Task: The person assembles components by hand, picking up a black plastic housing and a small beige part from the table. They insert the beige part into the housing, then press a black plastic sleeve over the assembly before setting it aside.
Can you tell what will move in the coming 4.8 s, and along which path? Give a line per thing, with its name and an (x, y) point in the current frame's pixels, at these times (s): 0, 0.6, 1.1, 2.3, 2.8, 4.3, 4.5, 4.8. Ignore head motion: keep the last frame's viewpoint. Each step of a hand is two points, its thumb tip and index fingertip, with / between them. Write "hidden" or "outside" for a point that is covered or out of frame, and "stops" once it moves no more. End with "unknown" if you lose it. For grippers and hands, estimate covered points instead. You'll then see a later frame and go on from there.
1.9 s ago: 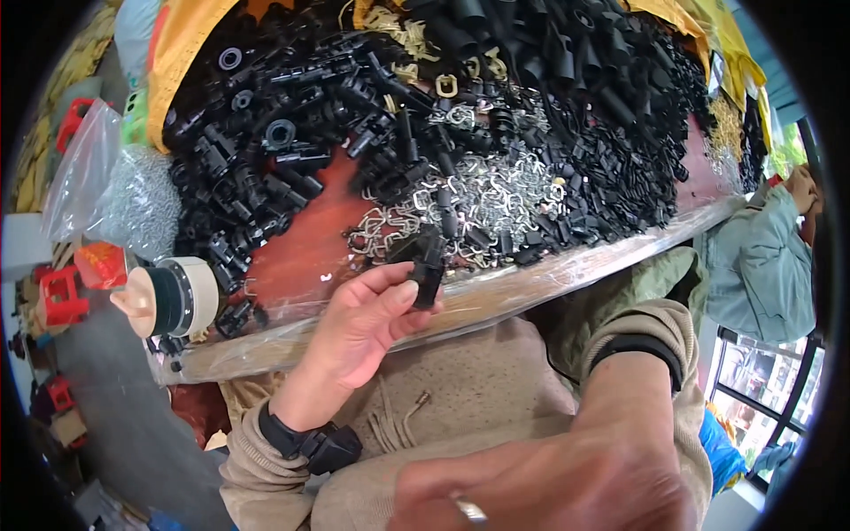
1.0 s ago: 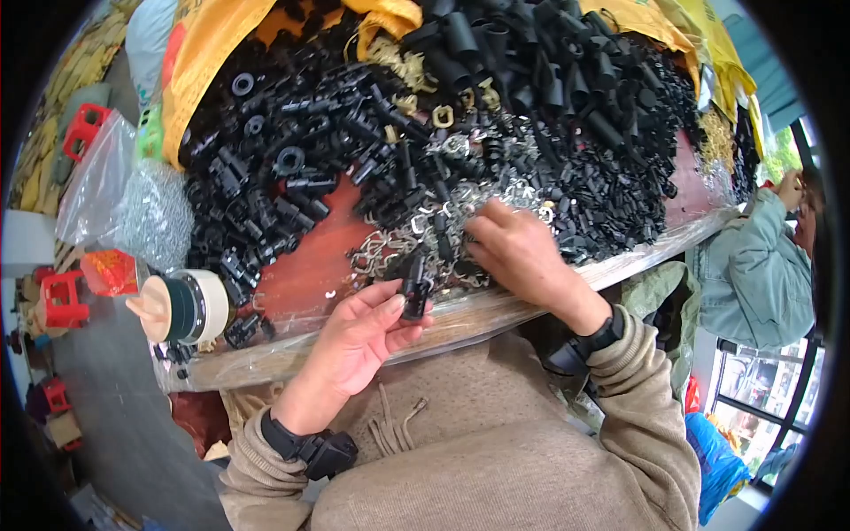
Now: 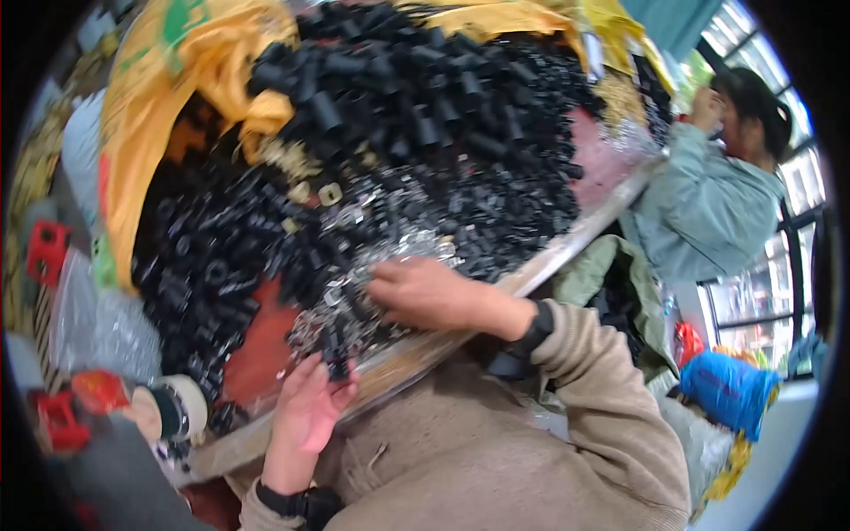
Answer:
small silver metal clip: hidden hidden hidden hidden hidden (363, 294) (359, 322) (357, 350)
left hand: (314, 367)/(322, 350) (326, 362)/(342, 347) (326, 363)/(342, 347) (322, 364)/(334, 345) (314, 365)/(324, 351) (314, 364)/(325, 345) (315, 362)/(328, 342) (317, 359)/(333, 339)
right hand: (386, 307)/(385, 292) (390, 298)/(380, 287) (390, 288)/(391, 279) (387, 288)/(387, 278) (389, 286)/(388, 277) (369, 292)/(361, 286) (364, 311)/(358, 312) (355, 336)/(353, 336)

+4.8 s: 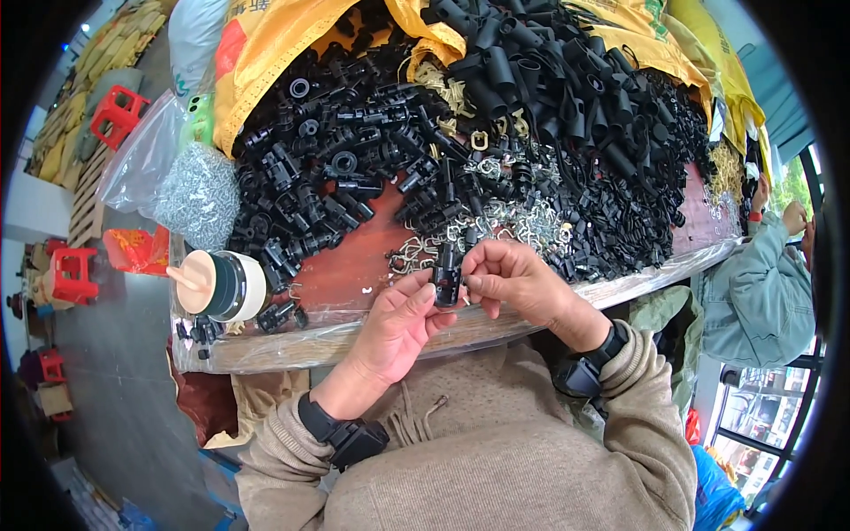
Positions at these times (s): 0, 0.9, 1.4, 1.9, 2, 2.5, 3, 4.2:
black plastic housing: (446, 279) (437, 271) (455, 284) (459, 290) (458, 290) (455, 289) (453, 286) (433, 282)
small beige plastic part: (479, 139) (479, 139) (479, 139) (479, 139) (479, 139) (479, 139) hidden (467, 303)
left hand: (429, 286)/(447, 273) (415, 281)/(435, 276) (434, 294)/(455, 280) (445, 302)/(461, 291) (446, 303)/(463, 292) (444, 301)/(463, 293) (438, 298)/(456, 291) (423, 297)/(438, 276)
right hand: (470, 278)/(465, 277) (474, 298)/(476, 292) (468, 295)/(476, 292) (472, 312)/(476, 305) (469, 314)/(476, 302) (513, 284)/(520, 271) (484, 156)/(480, 138) (464, 321)/(463, 292)

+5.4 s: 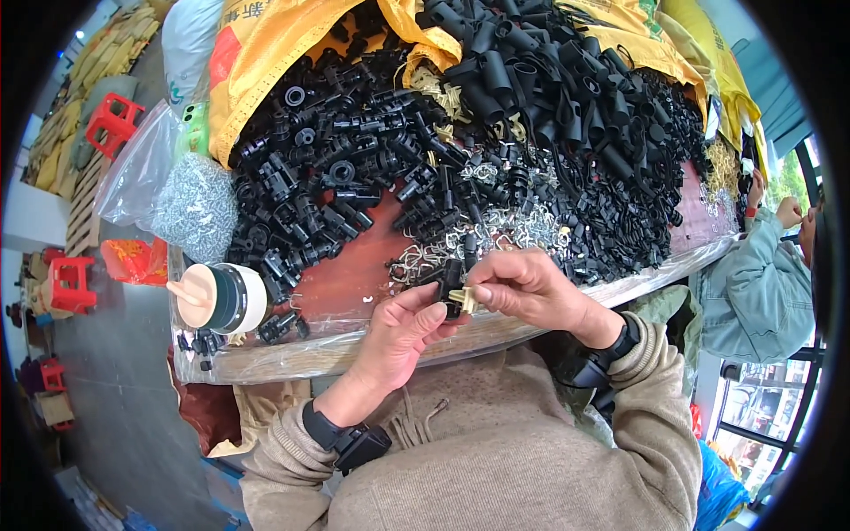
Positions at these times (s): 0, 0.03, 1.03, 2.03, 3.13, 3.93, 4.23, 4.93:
black plastic housing: (452, 288) (452, 288) (450, 285) (447, 282) (440, 303) (441, 298) (443, 293) (455, 291)
small beige plastic part: (462, 299) (460, 302) (452, 292) (447, 296) hidden (442, 304) (444, 301) (450, 302)
black plastic sleeve with lever: hidden hidden hidden hidden hidden (611, 159) (601, 161) (536, 238)
left hand: (438, 306)/(453, 286) (438, 307)/(453, 286) (441, 298)/(453, 291) (433, 298)/(445, 288) (425, 298)/(442, 288) (427, 305)/(440, 300) (430, 303)/(440, 290) (440, 305)/(449, 287)
right hand: (482, 291)/(480, 292) (477, 294)/(476, 294) (456, 289)/(467, 286) (564, 231)/(568, 223) (452, 301)/(452, 278) (609, 165)/(617, 154) (604, 172)/(612, 158) (535, 268)/(530, 222)

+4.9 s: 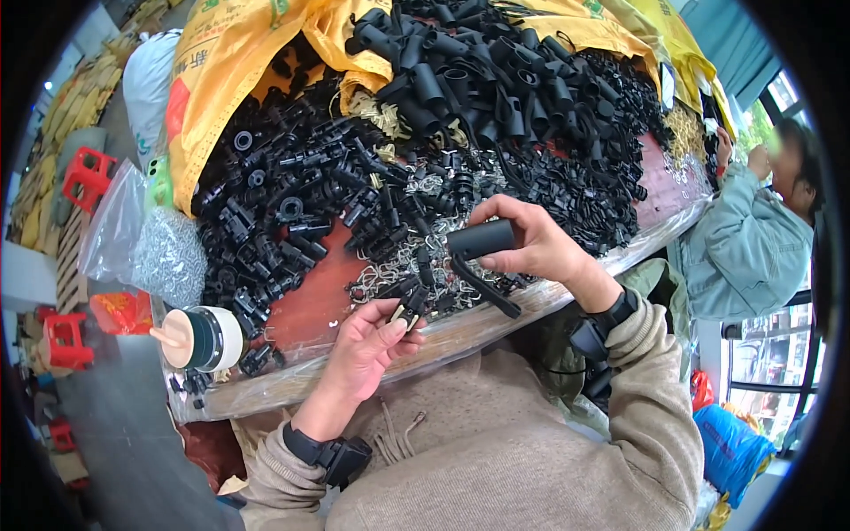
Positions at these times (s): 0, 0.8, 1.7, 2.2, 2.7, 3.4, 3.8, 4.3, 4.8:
black plastic housing: (412, 305) (414, 304) (417, 302) (435, 314) (418, 330) (427, 337) (416, 348) (402, 338) (405, 342)
small beige plastic part: (405, 316) (407, 314) (410, 309) (423, 318) (403, 332) (415, 338) (415, 344) (401, 337) (406, 336)
black plastic sleeve with lever: (482, 240) (499, 233) (506, 258) (517, 275) (506, 297) (461, 328) (447, 345) (432, 339) (440, 348)
left hand: (399, 321)/(407, 301) (400, 321)/(409, 300) (405, 315)/(411, 296) (417, 322)/(427, 306) (408, 336)/(417, 320) (418, 338)/(424, 325) (423, 344)/(430, 327) (421, 352)/(410, 310) (424, 357)/(396, 297)
right hand: (485, 270)/(475, 226) (511, 248)/(503, 214) (508, 271)/(494, 234) (512, 300)/(493, 265) (498, 325)/(476, 292) (472, 343)/(447, 310) (452, 358)/(431, 321) (439, 363)/(418, 318) (451, 391)/(399, 311)

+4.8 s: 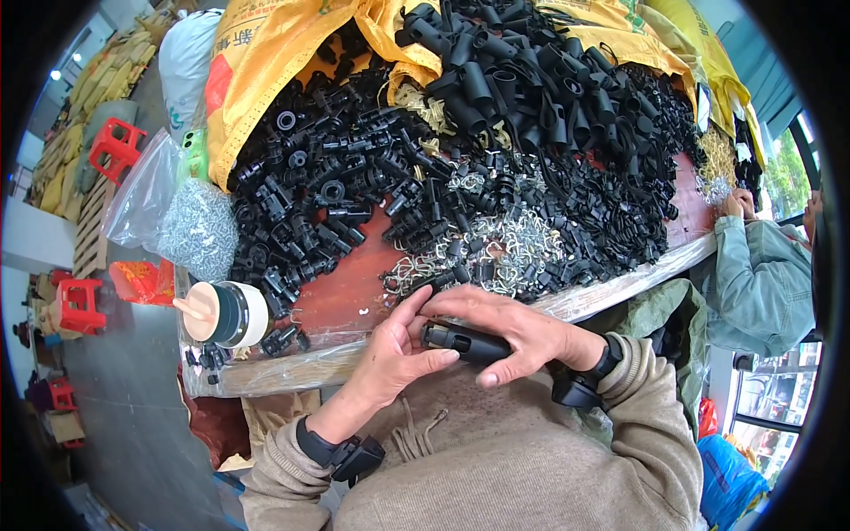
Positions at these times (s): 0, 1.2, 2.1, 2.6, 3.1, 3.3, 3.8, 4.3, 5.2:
black plastic sleeve with lever: (470, 344) (469, 373) hidden hidden hidden hidden hidden hidden hidden
black plastic housing: hidden hidden hidden (386, 287) (361, 305) (368, 302) (374, 299) (373, 300) (378, 311)
left hand: (453, 352)/(429, 289) (436, 277)/(469, 258) (416, 288)/(417, 270) (392, 303)/(382, 277) (394, 313)/(385, 295) (395, 309)/(387, 296) (398, 304)/(393, 294) (398, 303)/(392, 295) (407, 308)/(399, 301)
right hand: (477, 388)/(435, 303) (470, 388)/(441, 358) (623, 352)/(625, 332) (439, 304)/(430, 294) (418, 304)/(418, 293) (418, 307)/(420, 298) (417, 308)/(420, 299) (419, 306)/(421, 295) (407, 299)/(405, 291)

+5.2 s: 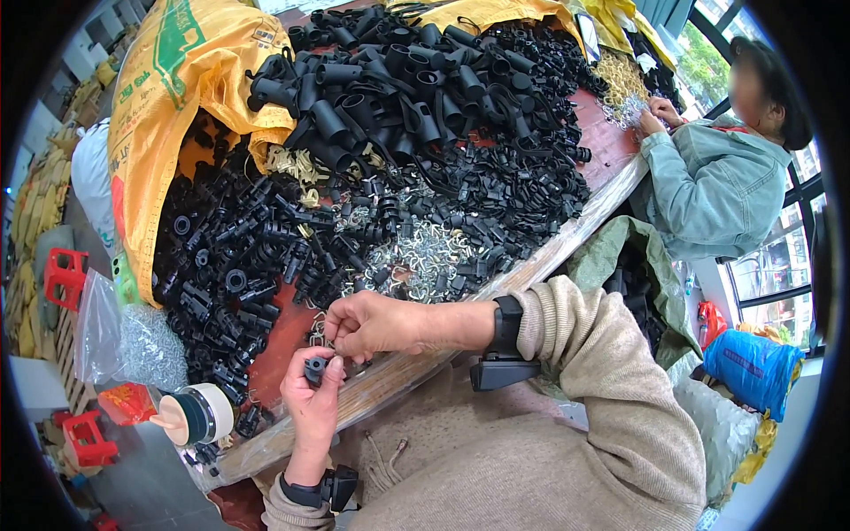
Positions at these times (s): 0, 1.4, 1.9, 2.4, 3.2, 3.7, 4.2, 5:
black plastic housing: (315, 370) (350, 340) (354, 342) (354, 344) (347, 350) (344, 350) (345, 348) (343, 334)
left hand: (339, 358)/(330, 354) (331, 352)/(347, 331) (349, 358)/(362, 337) (353, 357)/(363, 337) (342, 362)/(351, 348) (340, 363)/(347, 347) (338, 361)/(348, 345) (341, 351)/(348, 330)
right hand: (334, 351)/(332, 343) (364, 348)/(366, 344) (369, 357)/(367, 351) (367, 360)/(369, 352) (398, 265)/(400, 254) (402, 266)/(400, 254) (398, 255)/(389, 245) (382, 297)/(367, 284)

